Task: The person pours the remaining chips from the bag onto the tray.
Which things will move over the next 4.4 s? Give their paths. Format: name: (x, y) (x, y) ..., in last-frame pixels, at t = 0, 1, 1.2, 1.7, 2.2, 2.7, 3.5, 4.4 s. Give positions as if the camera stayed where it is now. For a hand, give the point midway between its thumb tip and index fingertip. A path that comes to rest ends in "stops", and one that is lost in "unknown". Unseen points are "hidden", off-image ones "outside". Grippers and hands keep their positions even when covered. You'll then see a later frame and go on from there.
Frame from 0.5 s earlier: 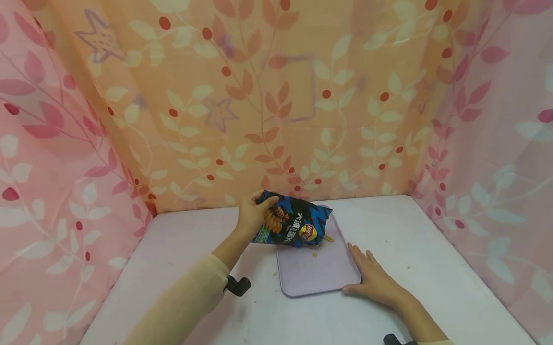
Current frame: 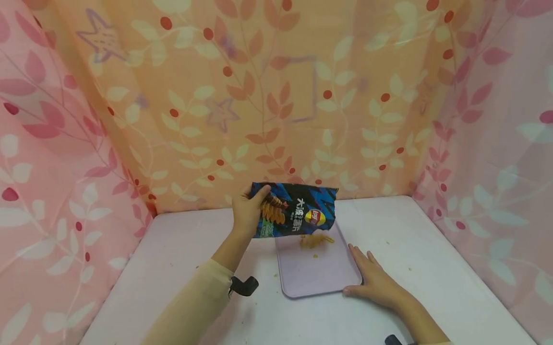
blue and black chip bag: (293, 210) (300, 212) (301, 202) (301, 208) (297, 217) (294, 202) (292, 210) (288, 206)
left hand: (269, 186) (286, 186) (283, 176) (287, 182) (285, 192) (281, 178) (281, 185) (269, 181)

